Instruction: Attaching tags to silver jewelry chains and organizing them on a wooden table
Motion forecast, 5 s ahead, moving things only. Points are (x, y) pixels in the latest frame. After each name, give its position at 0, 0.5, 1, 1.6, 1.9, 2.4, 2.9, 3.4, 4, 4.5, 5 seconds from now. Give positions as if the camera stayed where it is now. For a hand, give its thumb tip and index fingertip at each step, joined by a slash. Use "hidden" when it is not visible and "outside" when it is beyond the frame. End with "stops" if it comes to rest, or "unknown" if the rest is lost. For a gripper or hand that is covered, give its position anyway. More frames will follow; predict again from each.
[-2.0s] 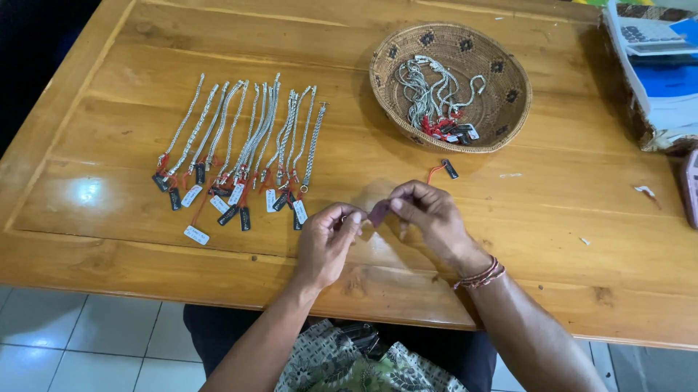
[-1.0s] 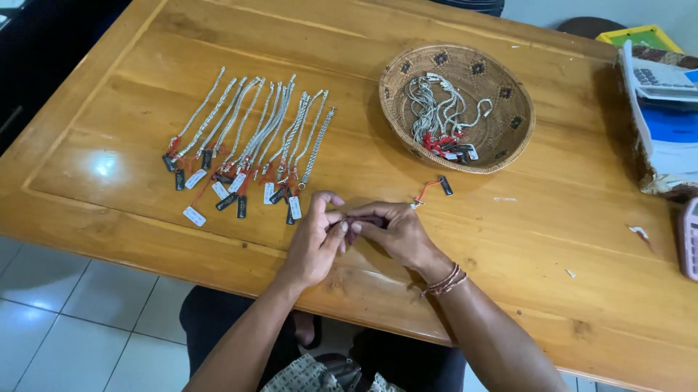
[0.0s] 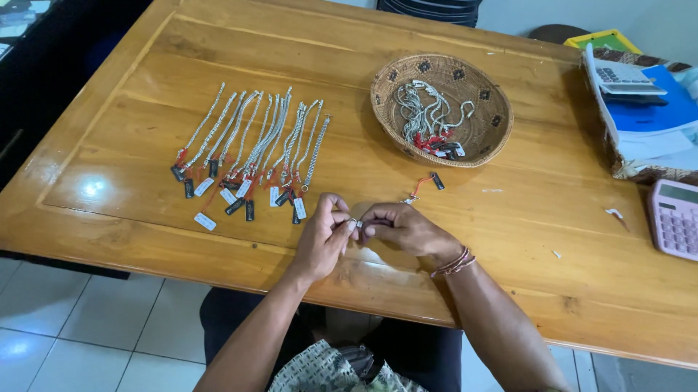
silver curb-link bracelet with black tag on red string: (384, 215) (380, 213) (381, 213) (386, 207) (385, 211) (375, 208) (385, 207) (382, 210) (367, 213) stops
small maroon polishing cloth: (365, 229) (367, 226) (366, 223) (368, 215) (359, 219) (382, 219) (372, 216) (369, 223) (361, 221) (364, 224) (361, 218)
left hand: (351, 224)/(348, 211) (353, 225)/(352, 214) (349, 223)/(356, 214) (355, 210)/(356, 211) (353, 205)/(357, 221) (351, 197)/(354, 198) (369, 200)/(371, 205) (364, 201)/(364, 208) (357, 200)/(356, 209) (351, 196)/(354, 204) (359, 197)/(360, 206)
right hand: (362, 232)/(359, 238) (361, 236)/(362, 237) (359, 234)/(357, 229) (361, 228)/(358, 219) (371, 215)/(367, 216) (377, 228)/(368, 222) (365, 215)/(363, 212) (368, 210)/(364, 222) (357, 219)/(354, 218) (373, 202)/(356, 217) (362, 215)/(358, 220)

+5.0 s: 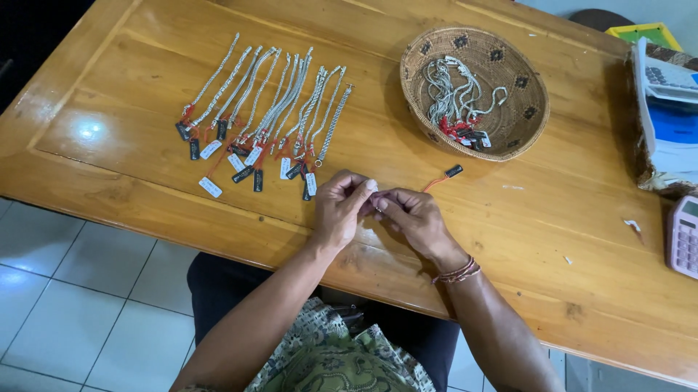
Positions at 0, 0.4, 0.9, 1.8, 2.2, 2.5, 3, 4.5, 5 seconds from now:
silver curb-link bracelet with black tag on red string: (381, 196) (374, 193) (375, 194) (380, 197) (379, 202) (384, 195) (385, 194) (385, 196) (400, 199)
small maroon polishing cloth: (376, 204) (372, 204) (369, 209) (374, 209) (370, 205) (373, 207) (364, 208) (378, 211) (393, 210)
left hand: (377, 182)/(377, 192) (361, 174)/(368, 180) (363, 175)/(368, 179) (359, 174)/(367, 179) (355, 173)/(361, 177) (352, 168)/(361, 172) (351, 163)/(359, 168) (366, 171)/(371, 177) (392, 187)/(393, 194)
right hand: (378, 201)/(373, 205) (376, 203)/(372, 197) (373, 217)/(369, 211) (382, 214)/(384, 204) (380, 214)/(381, 207) (379, 216)/(378, 208) (363, 221)/(362, 223) (390, 212)/(388, 208) (396, 198)/(384, 212)

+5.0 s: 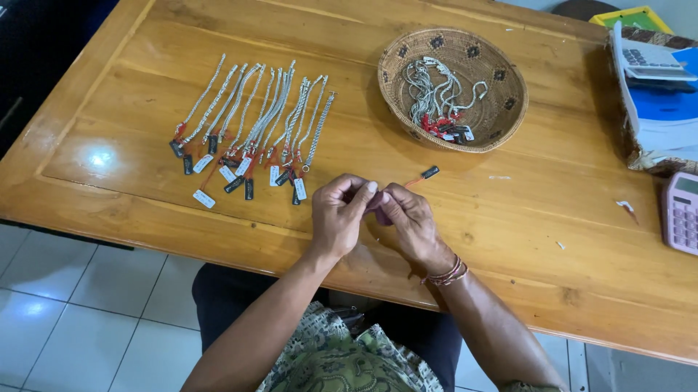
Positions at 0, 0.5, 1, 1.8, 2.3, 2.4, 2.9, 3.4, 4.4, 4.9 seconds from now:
silver curb-link bracelet with black tag on red string: (384, 196) (375, 197) (369, 191) (363, 187) (364, 182) (364, 181) (356, 184) (353, 178) (353, 184) (370, 193)
small maroon polishing cloth: (380, 208) (374, 219) (372, 210) (367, 208) (377, 212) (376, 211) (378, 219) (375, 217) (361, 204) (376, 212)
left hand: (375, 185)/(376, 192) (368, 185)/(368, 199) (361, 174)/(364, 190) (351, 158)/(357, 168) (349, 149)/(354, 159) (350, 149)/(355, 158) (334, 139)/(340, 146) (327, 135)/(332, 142) (331, 128)/(343, 136) (372, 149)/(382, 165)
right hand: (381, 196)/(372, 211) (369, 199)/(365, 219) (370, 209)/(374, 220) (364, 212)/(359, 215) (373, 199)/(373, 221) (372, 199)/(364, 217) (372, 218)/(358, 221) (374, 215)/(366, 225) (374, 212)/(363, 220) (386, 211)/(372, 209)

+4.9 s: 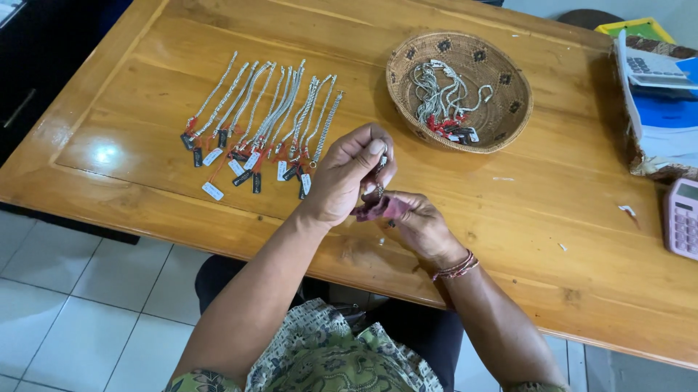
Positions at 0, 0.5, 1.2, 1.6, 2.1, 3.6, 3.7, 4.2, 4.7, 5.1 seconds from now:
silver curb-link bracelet with black tag on red string: (376, 187) (393, 189) (385, 186) (387, 215) (389, 217) (382, 211) (378, 211) (377, 199) (383, 198) (382, 188)
small maroon polishing cloth: (381, 208) (391, 218) (384, 211) (383, 206) (381, 201) (386, 189) (386, 191) (391, 221) (393, 224) (392, 218)
left hand: (381, 142)/(390, 158) (400, 167)/(406, 178) (387, 170)/(391, 175) (388, 179)/(392, 182) (386, 171)/(392, 176) (376, 163)/(384, 169) (371, 160)/(377, 165) (378, 158)/(382, 162) (383, 162)/(391, 167) (379, 162)/(386, 166)
right hand: (391, 207)/(377, 205) (397, 199)/(383, 204) (384, 188)/(378, 197) (381, 183)/(371, 204) (378, 196)/(372, 204) (395, 181)/(386, 189) (397, 183)/(395, 184) (382, 204)/(386, 201) (385, 195)/(379, 205) (385, 192)/(381, 210)

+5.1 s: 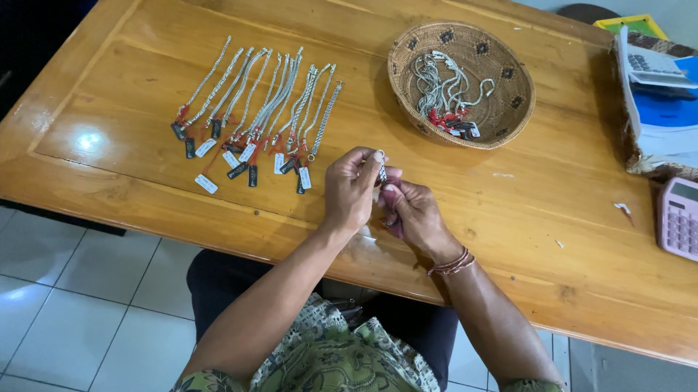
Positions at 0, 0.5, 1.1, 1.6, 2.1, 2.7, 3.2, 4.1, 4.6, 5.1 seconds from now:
silver curb-link bracelet with black tag on red string: (383, 183) (377, 175) (373, 171) (376, 162) (371, 163) (380, 164) (379, 161) (392, 175) (386, 171) (380, 188)
small maroon polishing cloth: (393, 213) (394, 220) (391, 218) (398, 215) (390, 215) (374, 211) (380, 202) (395, 215) (432, 199) (431, 206)
left hand: (381, 156)/(388, 161) (370, 139)/(378, 145) (358, 130)/(368, 136) (363, 121)/(371, 128) (358, 119)/(368, 126) (367, 128)/(373, 125) (371, 127)/(373, 125) (392, 149)/(397, 145) (364, 141)/(367, 138) (350, 147)/(356, 148)
right hand: (386, 187)/(381, 205) (382, 192)/(376, 204) (380, 198)/(375, 206) (386, 189)/(381, 202) (385, 204)/(378, 208) (381, 199)/(378, 198) (384, 189)/(378, 198) (402, 186)/(399, 209) (426, 199)/(423, 186) (435, 205)/(425, 200)

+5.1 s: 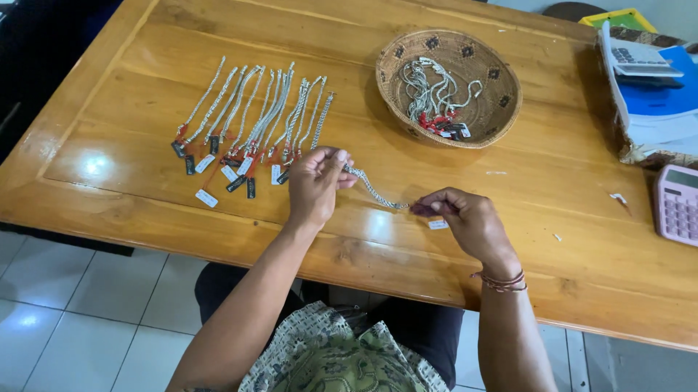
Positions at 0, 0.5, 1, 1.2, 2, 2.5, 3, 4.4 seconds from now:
silver curb-link bracelet with black tag on red string: (373, 194) (363, 200) (354, 210) (367, 205) (376, 204) (373, 206) (385, 200) (370, 205)
small maroon polishing cloth: (424, 208) (457, 222) hidden hidden hidden (352, 208) (342, 210) (389, 185)
left hand: (341, 155)/(347, 156) (329, 200)/(331, 199) (319, 221)/(313, 221) (329, 222)/(322, 221) (338, 224)/(340, 221) (339, 226)/(340, 224) (341, 227)/(335, 232) (337, 228)/(335, 228)
right hand: (428, 207)/(418, 202) (432, 222)/(442, 206) (393, 205)/(395, 199) (407, 196)/(409, 193) (413, 194)/(412, 188) (364, 205)/(359, 201) (353, 223)/(347, 215) (399, 197)/(394, 190)

